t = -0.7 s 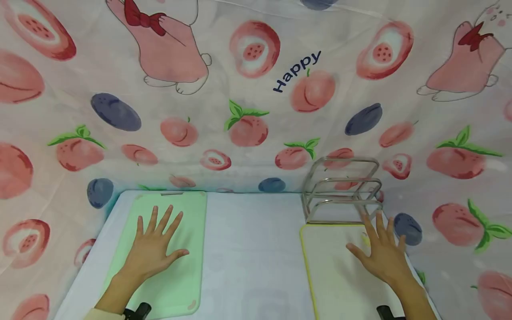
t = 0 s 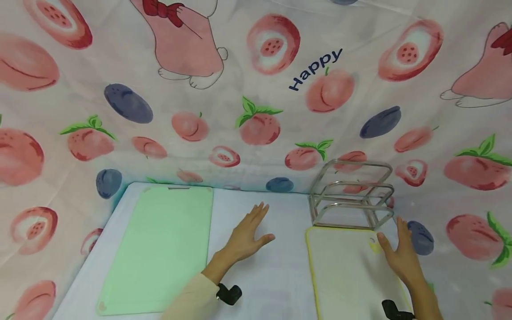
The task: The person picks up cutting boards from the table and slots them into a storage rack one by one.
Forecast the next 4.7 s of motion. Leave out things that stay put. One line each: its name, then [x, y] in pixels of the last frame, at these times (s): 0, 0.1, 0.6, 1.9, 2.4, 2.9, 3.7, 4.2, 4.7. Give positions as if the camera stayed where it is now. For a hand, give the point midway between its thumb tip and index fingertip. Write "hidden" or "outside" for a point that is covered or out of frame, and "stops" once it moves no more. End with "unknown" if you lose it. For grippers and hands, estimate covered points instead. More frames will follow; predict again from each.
metal wire storage rack: [350, 196] [350, 196] [350, 196] [351, 194] [350, 195] [346, 193] [340, 193] [334, 193] [331, 192]
left hand: [271, 220] [278, 219] [304, 218] [328, 214] [334, 215] [330, 213] [323, 211] [317, 211] [312, 212]
right hand: [390, 226] [391, 225] [394, 221] [393, 212] unknown

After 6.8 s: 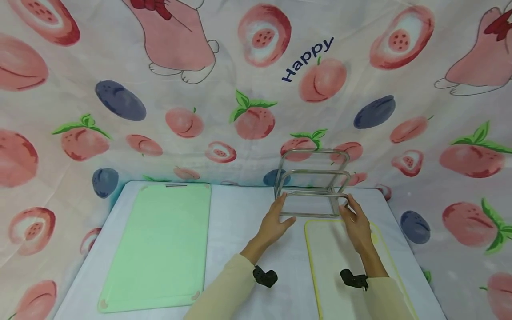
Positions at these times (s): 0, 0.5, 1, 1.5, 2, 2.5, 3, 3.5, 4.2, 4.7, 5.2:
metal wire storage rack: [312, 184] [308, 183] [303, 184] [299, 184] [293, 183] [290, 183] [282, 183] [276, 183] [265, 182] stops
left hand: [291, 204] [287, 203] [282, 204] [278, 204] [271, 204] [267, 203] [258, 204] [251, 203] [239, 203] [235, 204] [235, 204]
right hand: [346, 200] [342, 200] [337, 200] [334, 200] [327, 200] [323, 200] [315, 201] [308, 202] [298, 202] stops

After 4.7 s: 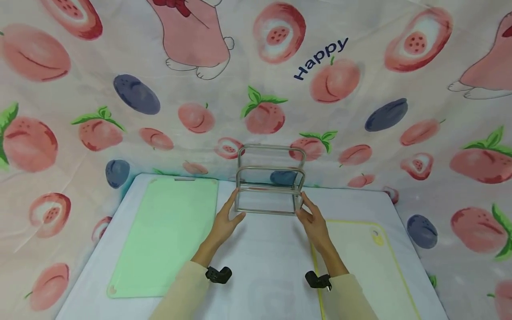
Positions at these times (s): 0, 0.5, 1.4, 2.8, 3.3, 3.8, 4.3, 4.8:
metal wire storage rack: [270, 180] [270, 181] [270, 185] [267, 195] stops
left hand: [243, 201] [242, 200] [241, 205] [238, 219] [230, 220] [194, 223] [158, 230] [132, 231]
right hand: [301, 202] [301, 203] [302, 209] [302, 218] [301, 221] [281, 232] [239, 242] [217, 240]

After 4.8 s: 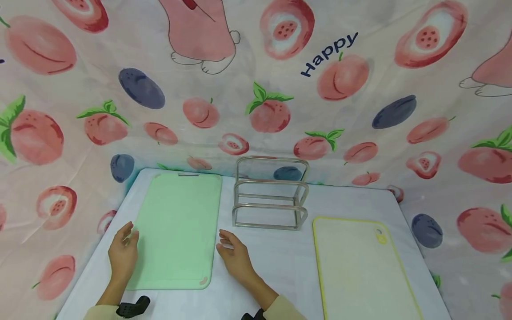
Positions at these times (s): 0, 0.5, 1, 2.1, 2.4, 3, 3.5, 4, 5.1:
mint green cutting board: [174, 229] [174, 229] [174, 230] [176, 229] [174, 228] [172, 223] [170, 219] [170, 211] [168, 204]
left hand: [135, 226] [132, 228] [138, 230] [137, 228] [136, 227] [133, 224] [131, 221] [129, 215] [126, 206]
right hand: [220, 236] [213, 235] [215, 232] [217, 230] [217, 231] [215, 226] [214, 219] [217, 215] [214, 212]

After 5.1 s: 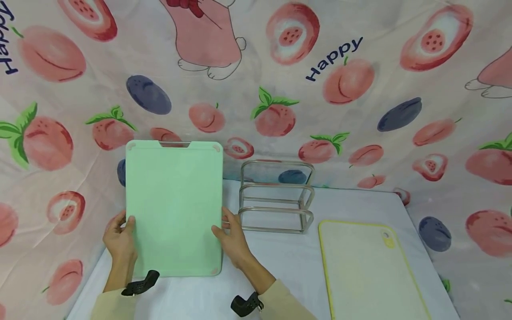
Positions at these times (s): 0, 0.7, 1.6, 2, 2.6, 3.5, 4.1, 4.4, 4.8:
mint green cutting board: [174, 208] [171, 205] [167, 197] [166, 195] [164, 193] [158, 202] [155, 204] [156, 204] [157, 200]
left hand: [133, 211] [128, 209] [119, 204] [119, 203] [117, 205] [117, 215] [115, 216] [115, 215] [116, 212]
right hand: [220, 216] [219, 211] [219, 208] [220, 207] [219, 207] [218, 216] [216, 208] [216, 206] [217, 201]

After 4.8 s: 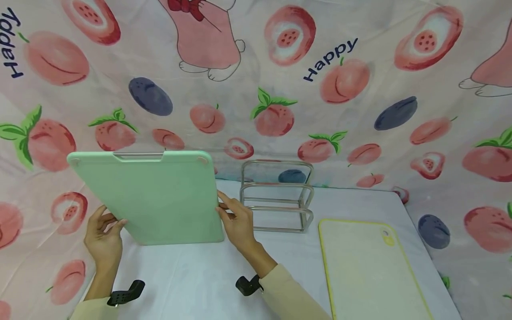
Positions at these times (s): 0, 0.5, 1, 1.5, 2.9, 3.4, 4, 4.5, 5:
mint green cutting board: [159, 199] [161, 195] [162, 192] [163, 187] [163, 183] [165, 174] [173, 165] [183, 162] [190, 161]
left hand: [118, 212] [122, 206] [123, 201] [125, 198] [126, 196] [126, 189] [137, 181] [146, 176] [152, 175]
right hand: [218, 200] [220, 196] [220, 192] [221, 189] [221, 183] [224, 175] [232, 165] [240, 163] [246, 164]

